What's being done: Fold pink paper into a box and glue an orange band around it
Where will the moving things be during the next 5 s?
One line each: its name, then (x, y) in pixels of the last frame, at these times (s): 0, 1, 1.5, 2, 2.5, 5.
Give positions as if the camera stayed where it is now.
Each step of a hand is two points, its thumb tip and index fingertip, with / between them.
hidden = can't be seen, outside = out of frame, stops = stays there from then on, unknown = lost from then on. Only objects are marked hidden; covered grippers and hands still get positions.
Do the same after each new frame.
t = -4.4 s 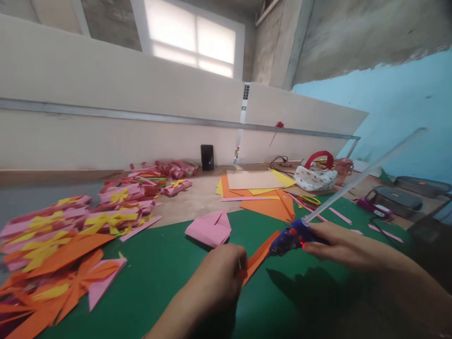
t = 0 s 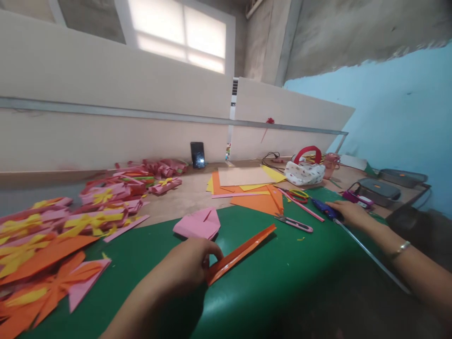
orange paper strip: (242, 252) (236, 258) (245, 256) (246, 261) (247, 264) (318, 195)
left hand: (216, 269)/(223, 268) (209, 267)/(214, 268) (222, 268)/(233, 269) (233, 263)/(230, 274) (235, 266)/(239, 264) (212, 245)/(210, 225)
right hand: (340, 213)/(325, 205) (263, 249)/(256, 256) (262, 253)/(257, 259) (263, 256)/(259, 264) (265, 261)/(258, 266) (317, 234)/(308, 240)

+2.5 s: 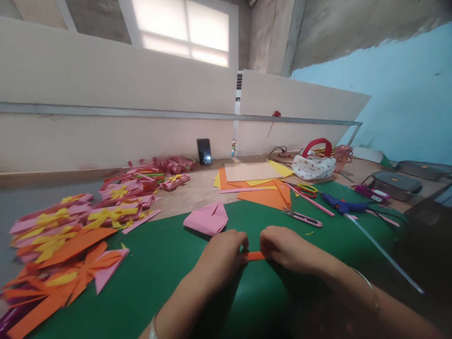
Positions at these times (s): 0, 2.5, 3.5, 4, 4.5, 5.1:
blue hot glue gun: (340, 205) (340, 205) (340, 205) (333, 203) (336, 206) (299, 239)
orange paper strip: (254, 256) (328, 188) (232, 264) (224, 276) (218, 286) (220, 279)
left hand: (243, 257)/(247, 256) (220, 237)/(218, 219) (254, 235)/(249, 232) (259, 238)/(259, 239) (261, 243)/(256, 256) (246, 227)/(247, 223)
right hand: (272, 254)/(266, 258) (326, 227)/(317, 234) (307, 204)/(298, 192) (357, 220)/(336, 208) (349, 214)/(339, 207) (283, 250)/(286, 251)

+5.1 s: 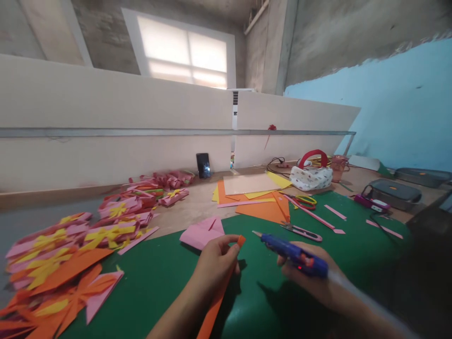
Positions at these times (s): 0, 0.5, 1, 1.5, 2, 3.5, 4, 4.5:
blue hot glue gun: (297, 256) (278, 258) (279, 260) (280, 263) (283, 265) hidden (293, 229) (293, 229)
orange paper strip: (216, 303) (216, 304) (216, 305) (214, 306) (212, 308) (216, 292) (222, 287) (222, 280)
left hand: (243, 244)/(245, 239) (245, 242)/(247, 241) (244, 243)/(248, 242) (245, 244)/(248, 243) (246, 244)/(250, 246) (238, 241)/(237, 247) (238, 240)/(237, 247) (223, 225)/(222, 227)
right hand: (280, 268)/(283, 269) (269, 270)/(286, 276) (270, 270)/(286, 279) (270, 275)/(288, 283) (272, 276)/(290, 282) unknown

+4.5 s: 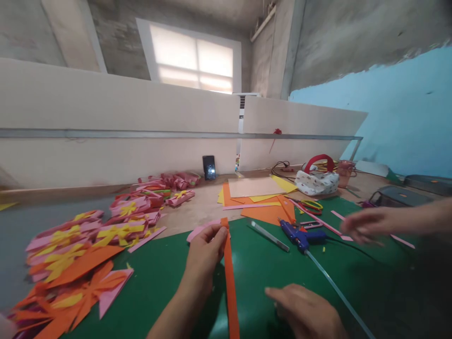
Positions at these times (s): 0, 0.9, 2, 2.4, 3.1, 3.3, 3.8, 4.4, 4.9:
orange paper strip: (230, 282) (231, 283) (277, 250) (287, 252) (289, 254) (288, 255) (285, 258) (279, 278) (280, 279)
pink folded paper box: (201, 231) (201, 231) (216, 237) (218, 228) (222, 231) (224, 235) (222, 238) (216, 229) (214, 225)
gray pen-shaped craft knife: (270, 236) (258, 217) (276, 228) stops
left hand: (231, 227)/(230, 230) (231, 229)/(231, 230) (214, 255)/(220, 234) (218, 244)/(221, 224) (220, 252)/(228, 229) (225, 256)/(231, 233) (233, 270)/(236, 241) (224, 252)/(233, 232) (224, 245)/(232, 227)
right hand: (280, 301)/(263, 285) (253, 227)/(253, 233) (234, 232)/(238, 232) (240, 234)/(244, 235) (238, 243)/(242, 245) (238, 248)/(241, 249) (237, 256)/(242, 256) (233, 254)/(236, 256) (235, 247)/(230, 250)

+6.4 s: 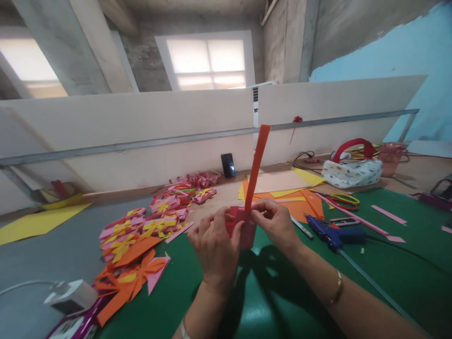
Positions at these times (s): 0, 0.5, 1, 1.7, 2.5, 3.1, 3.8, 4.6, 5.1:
orange paper strip: (256, 169) (247, 170) (261, 182) (236, 248) (256, 280) (241, 286) (236, 287) (249, 287) (248, 291)
pink folded paper box: (240, 226) (240, 227) (243, 228) (246, 236) (241, 240) (244, 238) (238, 237) (243, 239) (250, 239)
left hand: (239, 220)/(232, 210) (237, 222)/(234, 226) (242, 221)/(240, 226) (247, 220)/(248, 222) (243, 221)/(247, 221) (244, 219)/(245, 222) (240, 218)/(242, 223) (246, 223)/(246, 228) (251, 231)/(241, 219)
right hand: (251, 212)/(249, 213) (249, 215)/(245, 213) (250, 217)/(248, 217) (250, 219)/(245, 217) (247, 219)/(245, 216) (245, 219)/(244, 222) (243, 222)/(239, 227) (250, 221)/(252, 229) (252, 216)/(257, 224)

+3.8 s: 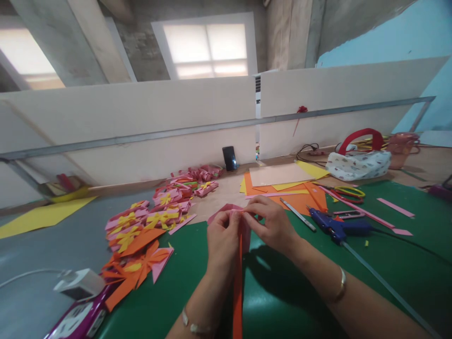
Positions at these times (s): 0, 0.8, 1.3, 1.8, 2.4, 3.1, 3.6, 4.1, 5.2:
orange paper strip: (238, 278) (251, 277) (249, 281) (258, 238) (245, 229) (254, 202) (242, 192) (262, 208) (257, 209)
pink folded paper box: (240, 229) (245, 231) (252, 232) (257, 216) (234, 206) (240, 214) (240, 222) (249, 215) (253, 269)
left hand: (242, 211)/(243, 216) (247, 215)/(248, 220) (253, 224)/(243, 211) (257, 239)/(251, 212) (243, 219)/(223, 204) (250, 222)/(245, 205) (241, 216)/(242, 207) (245, 217)/(253, 213) (260, 236)/(262, 236)
right hand: (245, 214)/(241, 219) (251, 214)/(254, 222) (254, 209)/(259, 217) (267, 192)/(269, 199) (245, 218)/(236, 218) (248, 210)/(245, 209) (269, 241)/(259, 219) (365, 199)/(358, 203) (353, 199)/(362, 203)

